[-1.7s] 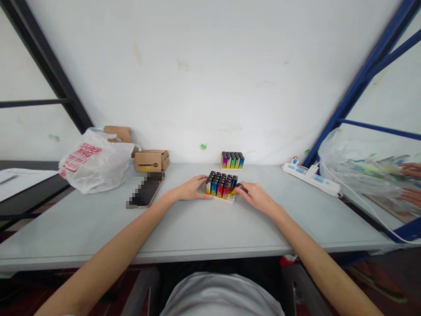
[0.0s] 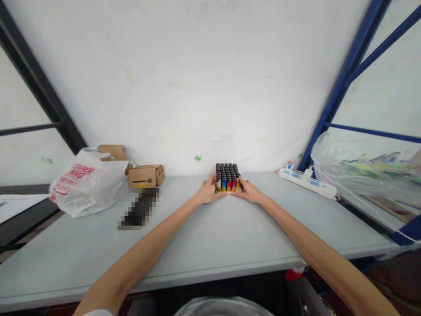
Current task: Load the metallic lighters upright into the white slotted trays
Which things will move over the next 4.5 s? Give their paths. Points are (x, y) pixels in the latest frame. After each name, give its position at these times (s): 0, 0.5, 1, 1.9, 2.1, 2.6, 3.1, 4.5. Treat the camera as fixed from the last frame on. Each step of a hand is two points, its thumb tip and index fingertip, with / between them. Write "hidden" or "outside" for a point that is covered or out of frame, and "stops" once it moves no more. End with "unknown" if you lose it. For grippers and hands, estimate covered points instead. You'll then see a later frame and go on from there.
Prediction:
white slotted lighter tray: (228, 186) (223, 200) (224, 199) (224, 199) (224, 199) (223, 199) (211, 189) (196, 183)
white slotted lighter tray: (227, 171) (221, 179) (222, 178) (222, 178) (222, 178) (237, 183) (252, 193) (231, 201)
left hand: (227, 193)/(223, 179) (221, 207)/(216, 189) (211, 208)/(209, 191) (204, 189)/(207, 189) (203, 184)/(207, 177) (219, 205)/(217, 181) (207, 196)/(208, 177) (235, 204)/(227, 180)
right hand: (231, 193)/(232, 182) (226, 207)/(228, 194) (242, 189)/(237, 184) (247, 182)/(244, 185) (218, 170)/(216, 170) (224, 173)/(224, 177) (238, 178)/(237, 174) (228, 179)/(231, 187)

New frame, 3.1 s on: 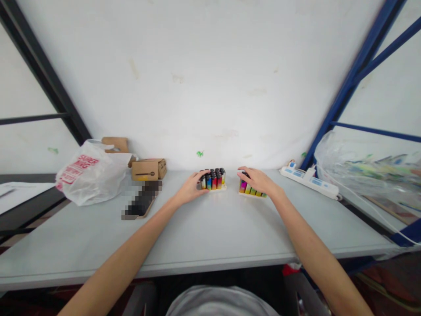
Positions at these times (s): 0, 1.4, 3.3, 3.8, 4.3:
white slotted lighter tray: (212, 183) (198, 177) stops
white slotted lighter tray: (253, 189) (232, 196) (227, 196) stops
left hand: (209, 190)/(210, 171) (235, 198)/(229, 175) (233, 210)/(229, 180) (231, 210)/(228, 180) (231, 210)/(224, 174)
right hand: (239, 174)/(239, 170) (230, 174)/(232, 183) (247, 173)/(249, 179) (249, 178)/(251, 182) (232, 183)/(230, 182)

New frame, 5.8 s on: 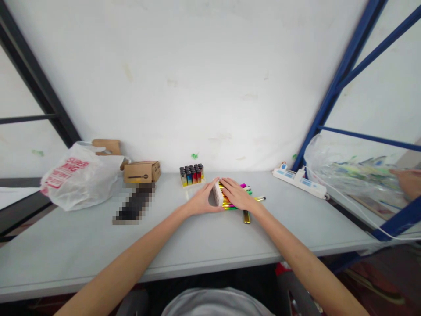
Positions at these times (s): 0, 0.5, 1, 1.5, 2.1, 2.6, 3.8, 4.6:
bunch of metallic lighters: (232, 197) (235, 195) (238, 196) (238, 195) (237, 195) (240, 195) (242, 196) (246, 196)
right hand: (223, 192)/(216, 184) (236, 190)/(229, 186) (241, 187)/(235, 185) (226, 188)/(220, 181) (230, 191)/(224, 184) (241, 192)/(235, 187) (235, 192)/(229, 185) (224, 197)/(218, 190)

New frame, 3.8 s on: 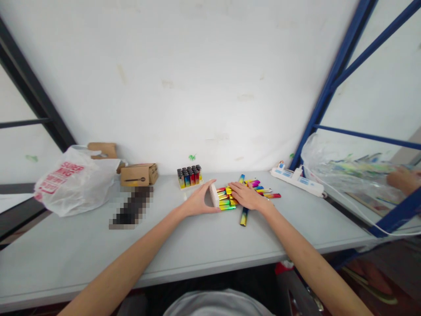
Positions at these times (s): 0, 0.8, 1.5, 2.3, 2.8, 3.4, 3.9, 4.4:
white slotted lighter tray: (214, 196) (212, 195) (203, 192) (160, 167) (165, 175) (170, 177) (177, 177) (172, 177)
left hand: (220, 211)/(216, 180) (218, 210)/(215, 181) (210, 205)/(205, 183) (168, 166)/(159, 161) (176, 176)/(168, 174) (186, 179)/(182, 175) (180, 173)/(176, 168) (185, 145)/(184, 140)
right hand: (233, 193)/(227, 186) (222, 198)/(216, 191) (222, 195)/(220, 187) (226, 192)/(224, 193) (225, 195)/(223, 192) (225, 195)/(224, 192) (222, 187)/(220, 183) unknown

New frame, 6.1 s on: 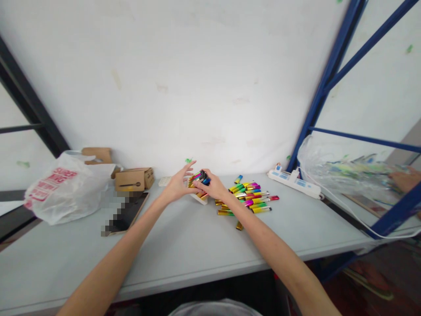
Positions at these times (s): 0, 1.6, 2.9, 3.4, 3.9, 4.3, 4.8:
white slotted lighter tray: (199, 191) (204, 182) (221, 188) (220, 192) stops
left hand: (201, 189)/(195, 161) (216, 186)/(203, 166) (230, 179)/(222, 175) (223, 176)/(219, 180) (225, 183)/(217, 181) (220, 181)/(217, 180) (221, 177)/(219, 179)
right hand: (194, 183)/(198, 171) (213, 174)/(215, 170) (231, 174)/(226, 176) (232, 174)/(230, 180) (234, 173)/(233, 180) (231, 178)/(234, 187) (222, 184)/(221, 185)

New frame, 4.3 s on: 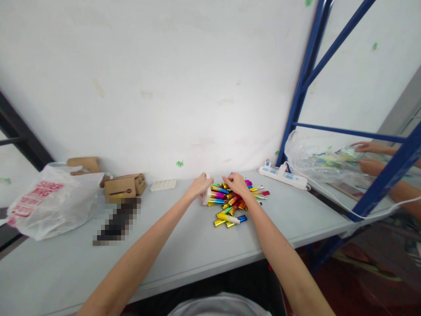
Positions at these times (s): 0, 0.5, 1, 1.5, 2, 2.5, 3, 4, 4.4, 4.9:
white slotted lighter tray: (207, 192) (210, 190) (202, 194) (202, 191) (200, 189) (177, 196) (172, 201) (190, 182) stops
white slotted lighter tray: (163, 185) (163, 185) (163, 185) (163, 185) (163, 185) (163, 185) (163, 185) (163, 185) (162, 184) (167, 198)
left hand: (212, 182)/(209, 181) (213, 177)/(211, 180) (207, 179)/(205, 181) (208, 177)/(207, 179) (205, 174)/(205, 176) (175, 181)/(178, 183) (163, 195)/(157, 195) (184, 184)/(183, 186) (176, 179)/(169, 179) (163, 211)/(168, 205)
right hand: (223, 177)/(227, 186) (214, 185)/(213, 186) (216, 188)/(216, 188) (206, 189)/(205, 191) (206, 196)/(207, 194) (211, 196)/(206, 191) (212, 198)/(207, 189) (211, 198)/(210, 197) (201, 189)/(204, 189) (211, 183)/(210, 179)

